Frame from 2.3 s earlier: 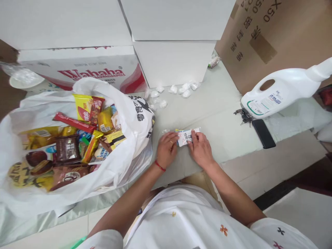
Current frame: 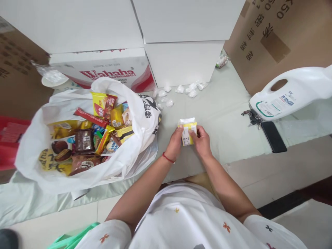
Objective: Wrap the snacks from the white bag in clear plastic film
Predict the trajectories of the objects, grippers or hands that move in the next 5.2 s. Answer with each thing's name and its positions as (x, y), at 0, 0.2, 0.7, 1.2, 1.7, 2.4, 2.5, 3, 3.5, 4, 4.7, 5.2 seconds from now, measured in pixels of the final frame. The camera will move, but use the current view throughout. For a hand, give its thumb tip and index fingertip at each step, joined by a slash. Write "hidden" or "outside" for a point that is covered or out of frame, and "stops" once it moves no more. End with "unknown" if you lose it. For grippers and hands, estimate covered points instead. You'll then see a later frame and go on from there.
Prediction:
yellow and white snack packet bundle in film: (188, 133) (184, 131) (178, 135) (189, 132) (196, 137) (184, 136) (184, 136) (186, 137) (182, 135) (184, 134) (194, 137) (191, 141)
left hand: (185, 126)/(188, 127) (183, 127)/(184, 127) (177, 125)/(178, 130) (167, 126)/(178, 126) (182, 128)/(184, 127) (175, 131)/(180, 139) (174, 131)/(180, 140) (170, 129)/(183, 136) (176, 130)/(179, 139) (174, 128)/(182, 136) (187, 137)/(192, 142) (186, 138)/(184, 136)
right hand: (190, 129)/(190, 128) (186, 132)/(188, 128) (184, 139)/(183, 139) (195, 138)/(192, 136) (200, 140)/(198, 138) (192, 134)/(185, 136) (191, 135)/(186, 141) (191, 131)/(187, 138) (185, 133)/(186, 141) (188, 135)/(186, 137) (197, 137)/(193, 135) (197, 136)/(187, 138)

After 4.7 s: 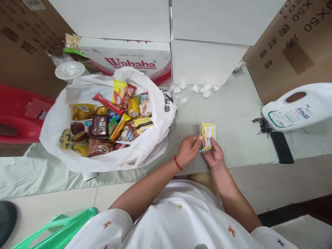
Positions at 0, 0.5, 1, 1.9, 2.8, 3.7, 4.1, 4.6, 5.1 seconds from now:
yellow and white snack packet bundle in film: (207, 136) (204, 140) (196, 135) (192, 134) (185, 134) (192, 132) (194, 136) (190, 137) (195, 133)
left hand: (201, 136)/(203, 141) (202, 136)/(197, 134) (190, 129)/(193, 137) (188, 127)/(190, 129) unknown
right hand: (210, 137)/(205, 135) (210, 136)/(199, 137) unknown

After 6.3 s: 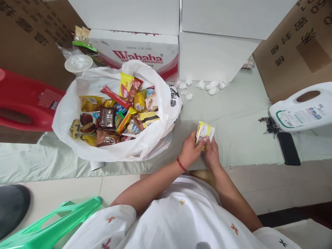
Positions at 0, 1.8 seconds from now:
yellow and white snack packet bundle in film: (205, 133) (247, 68)
left hand: (210, 139)/(203, 137) (121, 177)/(126, 177)
right hand: (207, 136)/(202, 135) (233, 119)/(237, 129)

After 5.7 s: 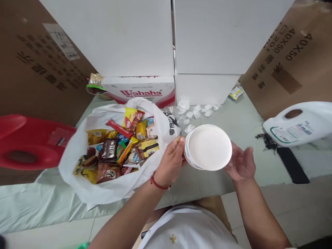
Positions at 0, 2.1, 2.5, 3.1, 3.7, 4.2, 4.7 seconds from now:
clear plastic bowls: (96, 89) (92, 100) (55, 95) (65, 118) (173, 157) (249, 122) hidden
bunch of green and beige snack packets: (96, 82) (93, 93) (62, 84) (114, 128) (114, 145) stops
left hand: (191, 138)/(186, 149) (103, 108)/(103, 108) (70, 111)/(80, 114) (76, 139)/(61, 150) (152, 159)/(155, 162) (183, 184)/(182, 192) (124, 220)/(129, 229)
right hand: (241, 145)/(216, 140) (219, 147)/(220, 145) (220, 146)/(219, 144) (220, 146)/(219, 144) (211, 183)/(205, 155) (254, 135)/(252, 135) unknown

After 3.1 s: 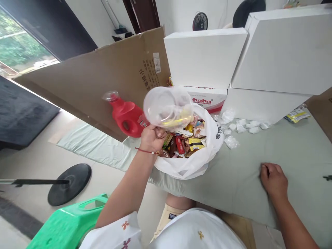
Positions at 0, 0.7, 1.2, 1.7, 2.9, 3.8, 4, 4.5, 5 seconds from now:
clear plastic bowls: (168, 109) (231, 153) (316, 151) hidden (301, 118) stops
bunch of green and beige snack packets: (175, 121) (170, 134) stops
roll of clear plastic film: hidden hidden hidden hidden hidden (231, 183) (229, 189) (242, 190) (253, 191)
sheet of clear plastic film: hidden hidden hidden hidden hidden hidden hidden (254, 189) (268, 193)
left hand: (160, 122)/(155, 126) (206, 151)/(206, 154) (223, 183)/(218, 191) (169, 190)/(167, 200) unknown
right hand: (263, 167)/(261, 165) (257, 192)/(251, 167) (320, 170)/(316, 169) unknown

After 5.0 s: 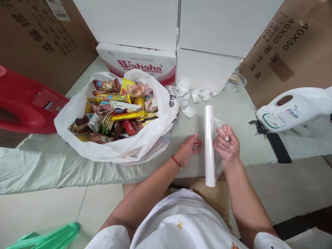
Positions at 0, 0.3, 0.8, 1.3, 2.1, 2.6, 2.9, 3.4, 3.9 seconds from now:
roll of clear plastic film: (210, 146) (198, 144) (194, 150) (191, 145) (186, 150) (181, 155) (178, 153) (179, 152) (184, 161)
sheet of clear plastic film: (220, 144) (212, 136) (210, 145) (211, 144) (213, 147) (213, 146) (213, 146) (218, 147) (222, 147)
left hand: (198, 133)/(200, 140) (203, 142)/(205, 141) (199, 139)/(194, 140) (202, 141)/(194, 139) (192, 138)/(187, 139) (187, 135)/(181, 139) (186, 139)/(177, 136) (185, 139)/(178, 136) (187, 148)/(180, 144)
right hand: (226, 125)/(225, 135) (221, 128)/(224, 136) (223, 129)/(224, 137) (230, 129)/(230, 136) (238, 131)/(238, 136) (240, 131)/(240, 134) (240, 134)/(241, 136) (208, 133)/(206, 123) (201, 136)/(199, 126)

